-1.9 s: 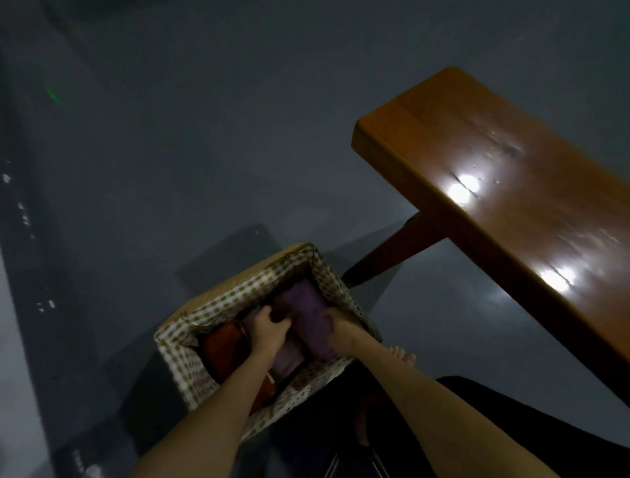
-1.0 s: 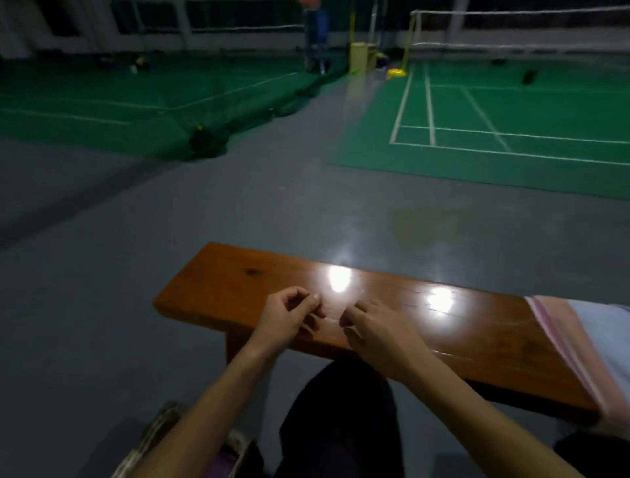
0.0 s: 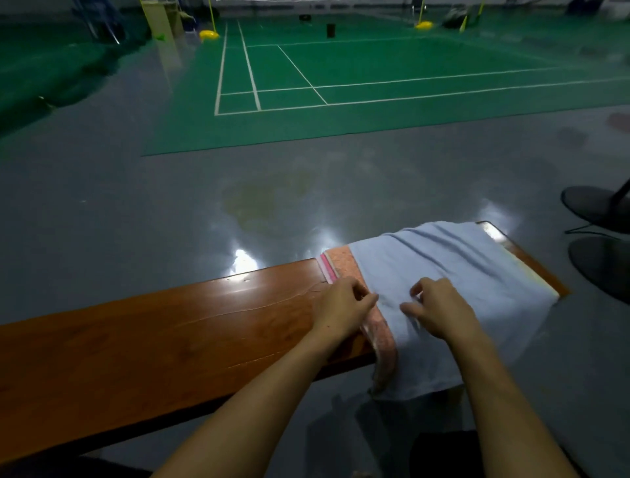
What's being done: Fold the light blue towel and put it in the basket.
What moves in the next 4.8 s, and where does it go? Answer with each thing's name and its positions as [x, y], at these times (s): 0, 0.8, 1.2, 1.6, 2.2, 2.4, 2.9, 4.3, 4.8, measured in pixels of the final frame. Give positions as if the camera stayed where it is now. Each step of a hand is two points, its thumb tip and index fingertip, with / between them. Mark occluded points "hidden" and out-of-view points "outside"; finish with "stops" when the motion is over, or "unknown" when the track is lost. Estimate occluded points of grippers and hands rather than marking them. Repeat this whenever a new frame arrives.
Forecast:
light blue towel: [453, 301] [453, 306] [336, 315] [240, 349] [229, 350] [218, 352] [205, 359] [174, 357] [132, 428]
left hand: [377, 291]/[367, 296] [362, 262]/[355, 265] [254, 282]/[255, 266] [158, 323]/[157, 314] [154, 345]/[146, 319] [136, 338]/[133, 317] [118, 334]/[123, 327] [45, 285]/[41, 296] outside
right hand: [401, 305]/[413, 295] [378, 276]/[378, 280] [322, 326]/[334, 297] [248, 362]/[260, 308] [298, 314]/[316, 293] [296, 301]/[301, 310] [284, 324]/[274, 306] [286, 244]/[296, 249] [286, 264]/[298, 280]

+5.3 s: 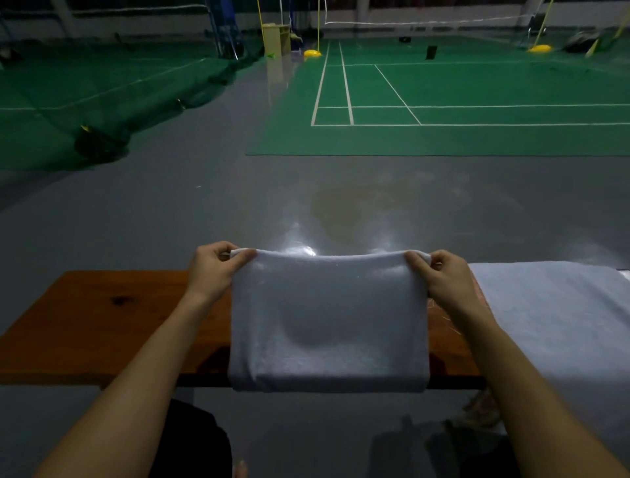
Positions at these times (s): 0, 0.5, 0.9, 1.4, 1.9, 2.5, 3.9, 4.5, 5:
light blue towel: [330, 323] [332, 325] [331, 329] [331, 329] [333, 331] [334, 336] [318, 338] [304, 335] [296, 333]
left hand: [253, 251]/[245, 261] [267, 243]/[262, 254] [261, 249]/[256, 242] [303, 313]/[291, 292] [307, 330]/[291, 295] [348, 314]/[342, 300] [341, 291]/[347, 290] [311, 278]/[316, 280] [298, 272]/[301, 274]
right hand: [407, 251]/[414, 265] [391, 247]/[404, 259] [386, 255]/[395, 248] [335, 327]/[340, 306] [390, 327]/[408, 309] [401, 330]/[410, 336] [380, 346]/[377, 340] [353, 307]/[355, 304] [336, 294]/[335, 293]

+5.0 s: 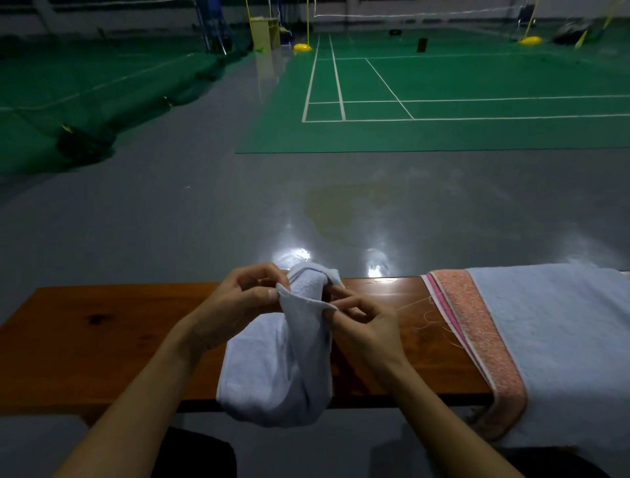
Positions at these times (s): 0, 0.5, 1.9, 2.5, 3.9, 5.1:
light blue towel: [285, 355] [278, 356] [317, 312] [349, 350] [328, 349] [322, 332]
left hand: [284, 293]/[289, 294] [275, 295]/[278, 296] [275, 237]/[273, 238] [254, 228]/[261, 258] [295, 292]/[294, 292] [318, 343]/[309, 309]
right hand: [328, 312]/[327, 311] [322, 313]/[323, 310] [374, 240]/[378, 242] [398, 234]/[389, 238] [362, 313]/[367, 320] [322, 344]/[332, 309]

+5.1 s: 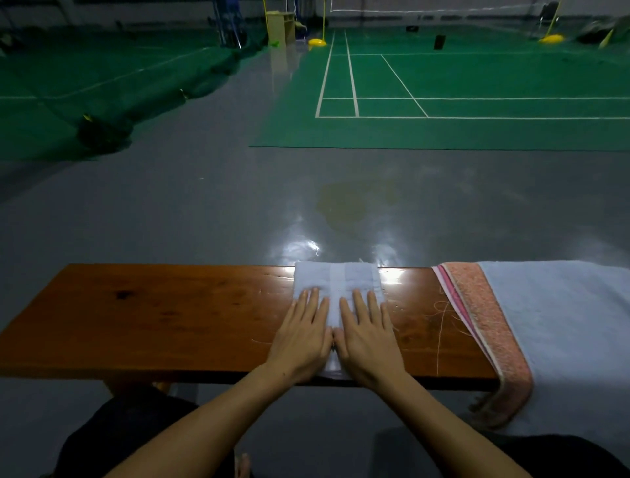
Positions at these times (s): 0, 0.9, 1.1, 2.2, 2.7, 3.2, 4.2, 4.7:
light blue towel: [336, 313] [341, 319] [341, 320] [337, 300] [340, 329] [340, 335] [338, 322] [335, 319]
left hand: [332, 324]/[323, 293] [307, 358]/[315, 338] [308, 363]/[311, 338] [301, 321]/[299, 321] [298, 325]/[297, 327] [300, 307]/[308, 305] [300, 280]/[294, 288] [338, 320]/[332, 286]
right hand: [336, 324]/[345, 294] [375, 365]/[374, 332] [374, 365]/[373, 333] [372, 325]/[378, 321] [379, 327]/[374, 322] [376, 344]/[369, 310] [372, 282]/[375, 287] [335, 320]/[338, 286]

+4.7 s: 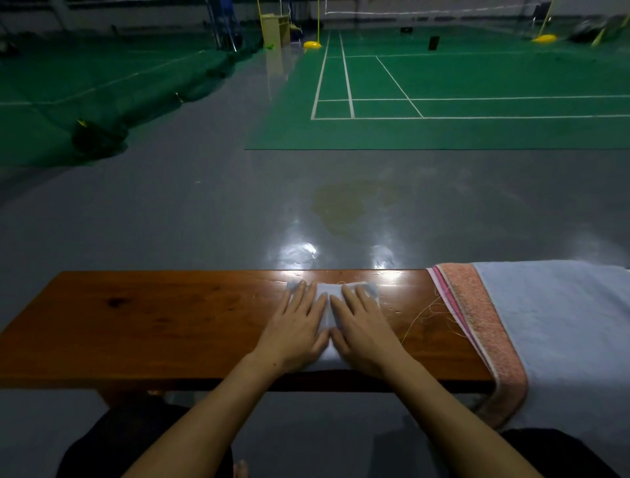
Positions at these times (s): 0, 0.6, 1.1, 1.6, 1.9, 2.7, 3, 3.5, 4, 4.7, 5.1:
light blue towel: [330, 323] [330, 324] [329, 325] [328, 311] [327, 309] [325, 335] [323, 335] [321, 336] [321, 332] [311, 325] [295, 306]
left hand: [332, 324]/[326, 290] [312, 323]/[298, 285] [294, 368]/[302, 338] [287, 345]/[292, 330] [288, 326]/[292, 314] [288, 310]/[282, 309] [298, 307]/[295, 290] [318, 341]/[308, 302] [303, 306]/[277, 282] [311, 289]/[301, 284] [292, 270]/[281, 269]
right hand: [329, 324]/[333, 289] [350, 321]/[362, 287] [356, 369]/[352, 334] [361, 345]/[353, 323] [362, 332]/[361, 321] [362, 319]/[373, 326] [349, 315]/[361, 290] [320, 346]/[325, 312] [342, 328]/[347, 322] [317, 326]/[335, 308] [301, 327]/[332, 274]

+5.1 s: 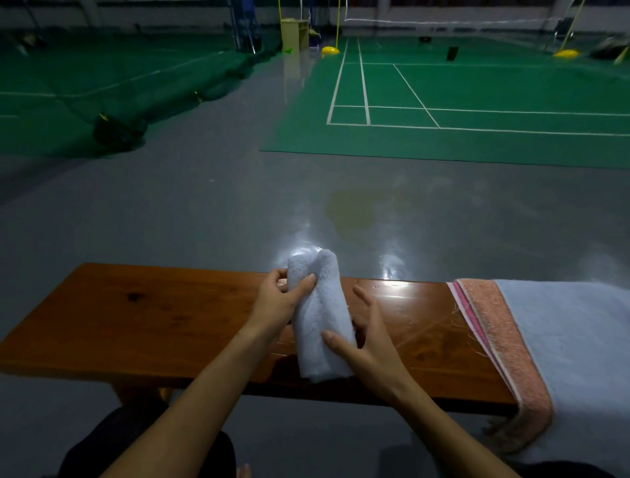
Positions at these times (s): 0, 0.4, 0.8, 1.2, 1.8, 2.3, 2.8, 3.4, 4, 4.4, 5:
light blue towel: [321, 315] [302, 309] [188, 320] outside outside outside outside outside hidden hidden hidden
light blue towel: [576, 360] [576, 360] [576, 360] [576, 360] [576, 360] [576, 360] [576, 360] [576, 360] [576, 360] [576, 360] outside
left hand: [314, 276]/[302, 275] [291, 265]/[281, 274] [198, 267]/[194, 276] outside outside outside outside outside [302, 298]/[305, 317] [448, 326]/[443, 340] [550, 335]/[527, 317]
right hand: [323, 336]/[355, 284] [330, 323]/[327, 301] [245, 323]/[240, 299] [35, 440]/[27, 410] outside outside outside outside [337, 351]/[333, 351] [497, 354]/[500, 352] [544, 357]/[561, 381]

